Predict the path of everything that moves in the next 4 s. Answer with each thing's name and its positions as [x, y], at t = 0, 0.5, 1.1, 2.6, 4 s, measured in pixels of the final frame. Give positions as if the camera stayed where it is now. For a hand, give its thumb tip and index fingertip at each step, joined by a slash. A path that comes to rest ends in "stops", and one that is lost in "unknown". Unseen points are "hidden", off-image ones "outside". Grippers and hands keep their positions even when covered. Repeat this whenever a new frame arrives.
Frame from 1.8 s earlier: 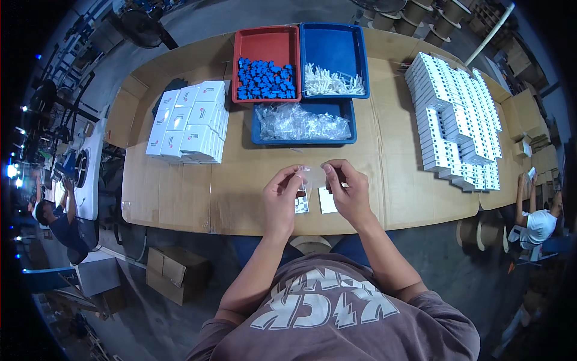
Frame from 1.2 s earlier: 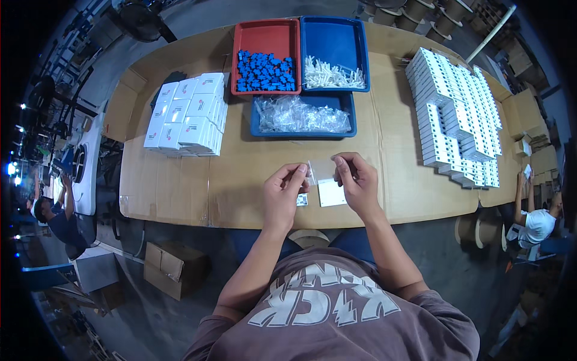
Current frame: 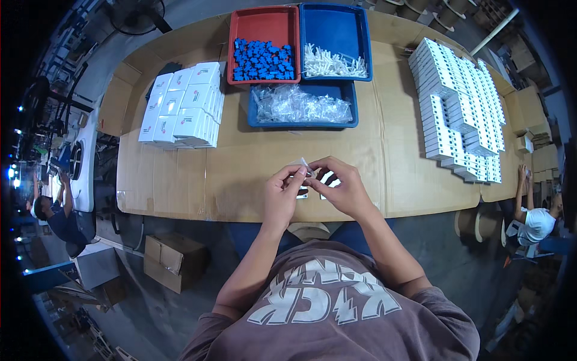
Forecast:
small clear zip bag: [303, 170] [301, 170] [299, 166] [298, 172] [308, 195]
left hand: [301, 170]/[307, 170] [306, 175]/[304, 171] [297, 165]/[303, 165] [294, 165]/[285, 153] [303, 181]/[318, 185]
right hand: [311, 180]/[312, 167] [313, 171]/[312, 164] [314, 175]/[312, 162] [310, 171]/[305, 173] [313, 175]/[309, 192]

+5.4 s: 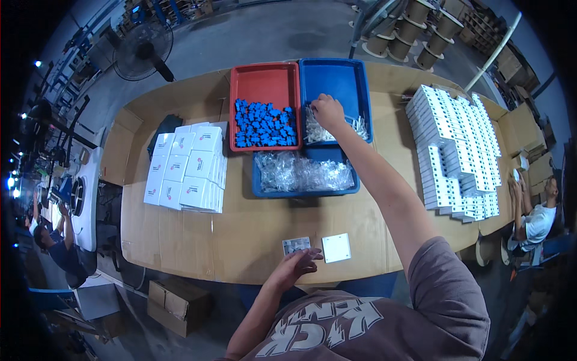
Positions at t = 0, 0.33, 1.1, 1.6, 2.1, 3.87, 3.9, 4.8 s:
small clear zip bag: [307, 258] [303, 256] [311, 241] [311, 255] [311, 259] [299, 248] [299, 248] [315, 248]
thin clear plastic sleeve: hidden hidden [344, 177] [314, 243] hidden hidden hidden hidden
left hand: [305, 250]/[316, 251] [302, 247]/[314, 248] [301, 230]/[321, 224] [301, 242]/[322, 238] [300, 246]/[318, 241] [289, 238]/[306, 238] [289, 239]/[306, 239] [301, 236]/[322, 237]
right hand: [316, 109]/[314, 108] [315, 111]/[311, 109] [354, 169]/[347, 159] [323, 241]/[320, 236] [311, 254]/[307, 253] [317, 114]/[315, 112] [317, 114]/[315, 112] [360, 183]/[353, 177]

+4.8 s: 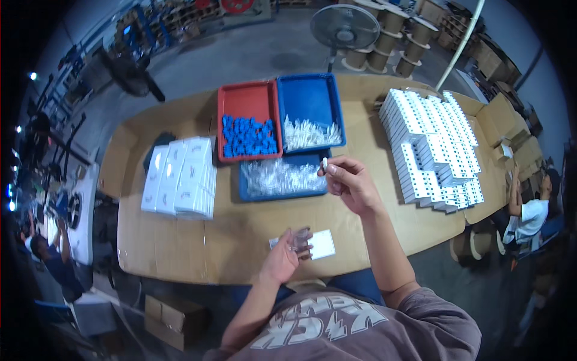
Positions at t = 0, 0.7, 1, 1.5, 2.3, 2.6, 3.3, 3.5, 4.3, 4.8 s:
white plastic wall anchor: [325, 163] [308, 242] hidden hidden hidden hidden hidden hidden hidden hidden
thin translucent plastic piece: hidden hidden hidden hidden hidden hidden [329, 128] [325, 124] [336, 124] [318, 199]
left hand: [286, 230]/[306, 230] [295, 238]/[316, 240] [295, 240]/[313, 241] [293, 237]/[310, 237] [295, 237]/[311, 235] [293, 235]/[307, 233] [283, 237]/[298, 237] [281, 236]/[295, 235] [284, 231]/[300, 232] [284, 227]/[307, 224]
right hand: [331, 169]/[325, 165] [317, 238]/[315, 233] [314, 245]/[308, 240] [306, 243]/[305, 243] [302, 240]/[304, 248] [299, 236]/[298, 240] [333, 133]/[332, 133] [332, 131]/[331, 131] [342, 121]/[338, 123] [325, 194]/[322, 190]

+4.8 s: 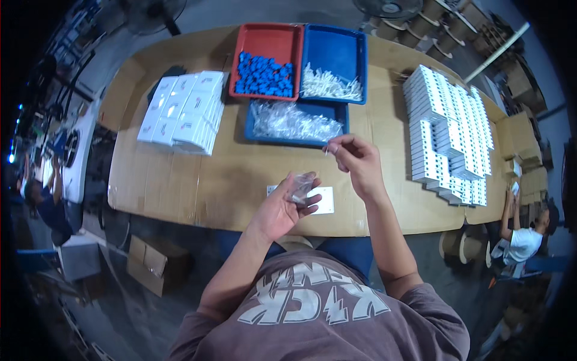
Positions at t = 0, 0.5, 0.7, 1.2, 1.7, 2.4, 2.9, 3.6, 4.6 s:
small clear zip bag: [300, 189] [298, 205] [298, 208] [298, 204] [295, 197] [284, 200] [284, 191] [295, 186] [295, 195]
thin translucent plastic piece: [326, 150] [303, 196] [302, 202] hidden hidden hidden hidden hidden hidden
white plastic wall anchor: hidden hidden hidden hidden hidden [310, 70] [326, 61] [359, 84] hidden
left hand: [284, 176]/[309, 177] [290, 188]/[309, 193] [292, 192]/[308, 195] [290, 190]/[307, 190] [285, 184]/[304, 186] [275, 187]/[292, 189] [272, 180]/[289, 181] [282, 174]/[304, 175] [284, 183]/[304, 183]
right hand: [335, 145]/[333, 141] [307, 196]/[305, 194] [308, 201]/[303, 198] [298, 194]/[295, 203] [298, 174]/[293, 183] [311, 71]/[311, 69] [323, 62]/[324, 60] [366, 85]/[363, 78] [298, 183]/[291, 187]

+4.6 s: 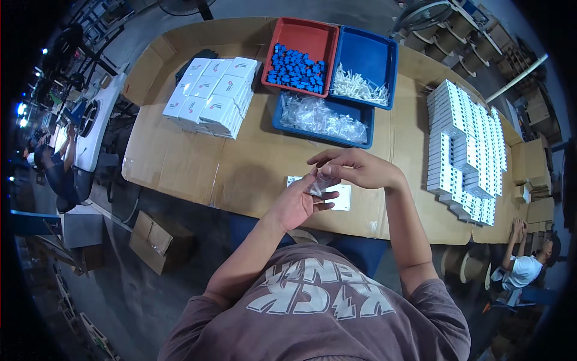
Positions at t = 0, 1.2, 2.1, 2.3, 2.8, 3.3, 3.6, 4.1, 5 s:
small clear zip bag: [320, 183] [320, 195] [314, 184] [312, 181] [318, 170] [315, 178] [312, 177] [313, 177] [312, 173]
thin white cable tie: hidden hidden [377, 63] [398, 66] [372, 120] [318, 163] [311, 163] hidden hidden
left hand: [310, 170]/[328, 174] [312, 181]/[328, 187] [308, 172]/[323, 176] [305, 169]/[321, 174] [304, 155]/[329, 160] [303, 161]/[326, 166] [300, 163]/[323, 166] [303, 165]/[321, 169] [308, 169]/[318, 173]
right hand: [326, 171]/[318, 175] [376, 100]/[377, 99] [377, 68]/[378, 66] [406, 67]/[401, 58] [383, 119]/[383, 111] [325, 162]/[326, 160] [319, 163]/[320, 159] [320, 172]/[321, 168] [322, 168]/[323, 165]

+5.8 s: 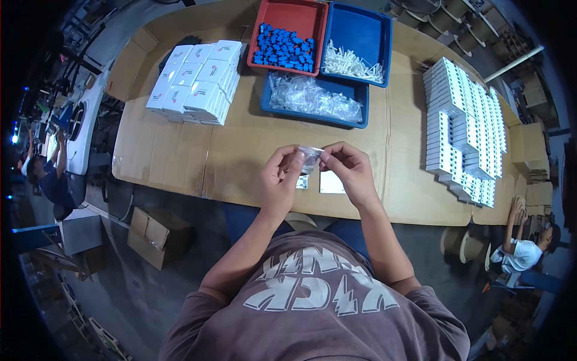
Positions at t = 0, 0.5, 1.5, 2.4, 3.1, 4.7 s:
right hand: [323, 159]/[320, 155] [325, 155]/[322, 154] [322, 161]/[321, 158] [320, 163]/[321, 159] [318, 166]/[318, 161] [320, 176]/[322, 168]

